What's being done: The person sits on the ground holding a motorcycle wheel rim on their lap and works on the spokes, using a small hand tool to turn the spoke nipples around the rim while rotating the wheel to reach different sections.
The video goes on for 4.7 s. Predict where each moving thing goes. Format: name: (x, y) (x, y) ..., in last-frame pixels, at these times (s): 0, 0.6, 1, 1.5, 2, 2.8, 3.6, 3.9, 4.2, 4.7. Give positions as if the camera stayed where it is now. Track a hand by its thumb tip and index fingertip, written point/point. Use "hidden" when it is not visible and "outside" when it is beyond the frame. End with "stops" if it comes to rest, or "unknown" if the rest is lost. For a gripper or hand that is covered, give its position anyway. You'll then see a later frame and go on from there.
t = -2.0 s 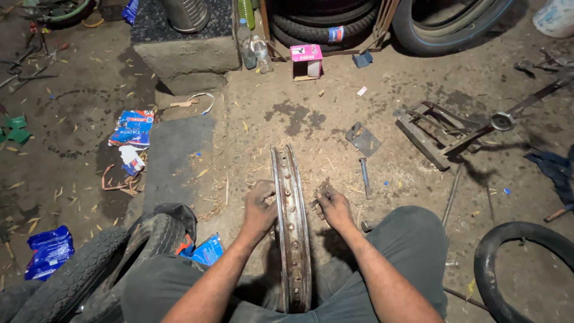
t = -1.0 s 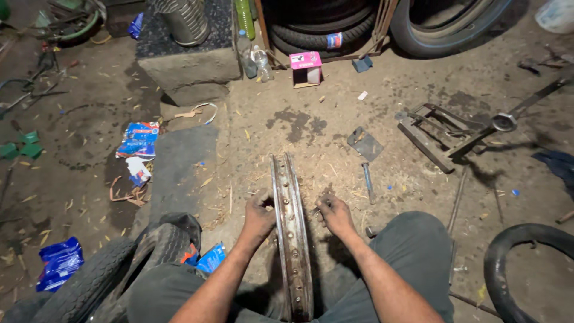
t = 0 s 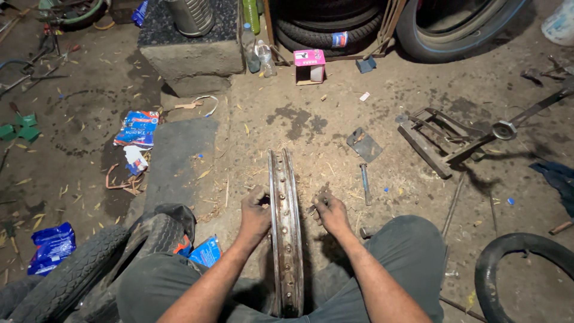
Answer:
left hand: (279, 200)/(278, 196) (278, 200)/(278, 194) (278, 199)/(278, 195) (279, 198)/(278, 197) (274, 198)/(272, 190) (283, 200)/(280, 186) stops

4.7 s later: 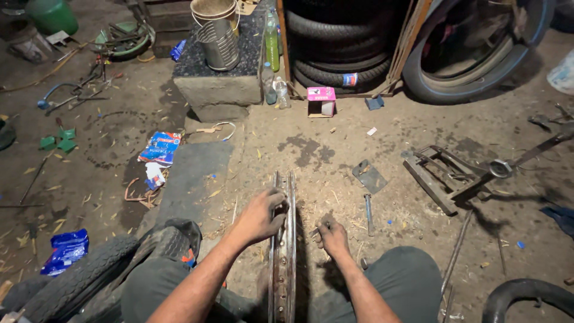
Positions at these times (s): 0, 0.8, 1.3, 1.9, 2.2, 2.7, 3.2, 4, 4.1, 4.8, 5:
small metal spoke wrench: (317, 232) (318, 231) (319, 232) (320, 231) (320, 230) (319, 231) (320, 231) (320, 232) (321, 233) (332, 246) (329, 238)
left hand: (285, 215)/(282, 203) (284, 214)/(283, 203) (285, 215)/(283, 205) (286, 213)/(283, 202) (285, 215)/(283, 204) (285, 215)/(283, 204) (285, 214)/(283, 204) (287, 213)/(282, 201) (286, 215)/(281, 202) (302, 206)/(296, 185) (275, 217)/(268, 210)
right hand: (316, 221)/(316, 223) (318, 220)/(317, 222) (319, 220)/(318, 222) (318, 220)/(318, 222) (318, 218)/(317, 222) (319, 218)/(317, 222) (319, 219)/(318, 223) (317, 218)/(317, 222) (319, 218)/(319, 221) (329, 219)/(320, 225) (317, 232)/(323, 239)

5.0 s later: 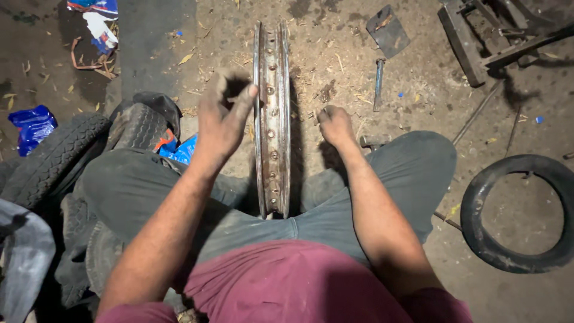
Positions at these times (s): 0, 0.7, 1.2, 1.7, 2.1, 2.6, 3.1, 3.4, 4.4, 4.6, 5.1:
small metal spoke wrench: (330, 114) (321, 85) hidden hidden hidden hidden hidden hidden hidden hidden hidden
left hand: (258, 90)/(248, 79) (285, 100)/(284, 94) (292, 89)/(289, 84) (297, 92)/(290, 78) (293, 94)/(291, 80) (302, 96)/(297, 84) (301, 93)/(293, 80) (301, 93)/(301, 88) (295, 100)/(296, 85) (297, 97)/(293, 87) (294, 100)/(295, 90)
right hand: (314, 105)/(321, 113) (331, 80)/(326, 73) (307, 121)/(300, 93) (307, 133)/(303, 107) (320, 74)/(317, 74) (305, 144)/(307, 124) (306, 76)/(308, 66) (310, 141)/(305, 125) (308, 57)/(305, 48) (319, 124)/(318, 111) (304, 62)/(302, 57)

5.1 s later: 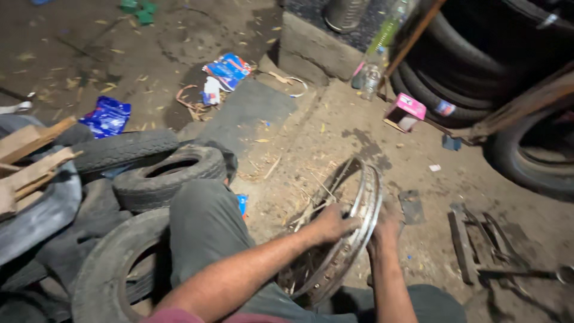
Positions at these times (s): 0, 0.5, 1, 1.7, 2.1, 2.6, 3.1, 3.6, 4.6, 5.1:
left hand: (362, 222)/(360, 216) (362, 225)/(360, 218) (363, 225)/(364, 219) (364, 225)/(363, 214) (361, 225)/(356, 208) (360, 217)/(351, 207) (352, 230)/(360, 217) (358, 226)/(361, 218) stops
right hand: (376, 202)/(375, 198) (383, 213)/(379, 211) (355, 258)/(364, 241) (363, 244)/(370, 233) (360, 240)/(369, 227) (374, 206)/(370, 203) (359, 247)/(356, 239) (362, 237)/(357, 230) (354, 237)/(350, 231) (354, 235)/(350, 230)

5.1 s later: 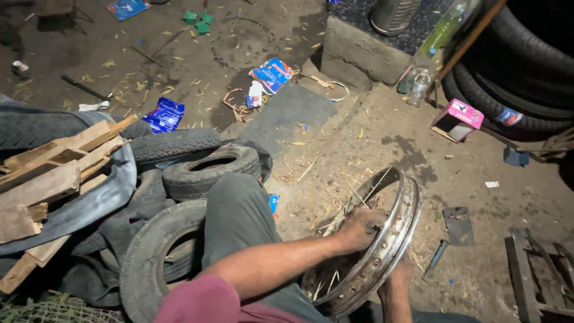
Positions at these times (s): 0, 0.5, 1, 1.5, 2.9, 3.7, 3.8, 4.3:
left hand: (388, 237)/(391, 228) (385, 235)/(390, 226) (392, 232)/(381, 216) (391, 230)/(381, 223) (391, 233)/(390, 225) (395, 235)/(393, 227) (397, 235)/(393, 229) (392, 233)/(385, 222)
right hand: (388, 248)/(384, 243) (390, 250)/(386, 245) (406, 245)/(394, 241) (416, 246)/(404, 243) (418, 232)/(412, 236) (380, 271)/(393, 252) (371, 287)/(386, 263) (414, 241)/(407, 239)

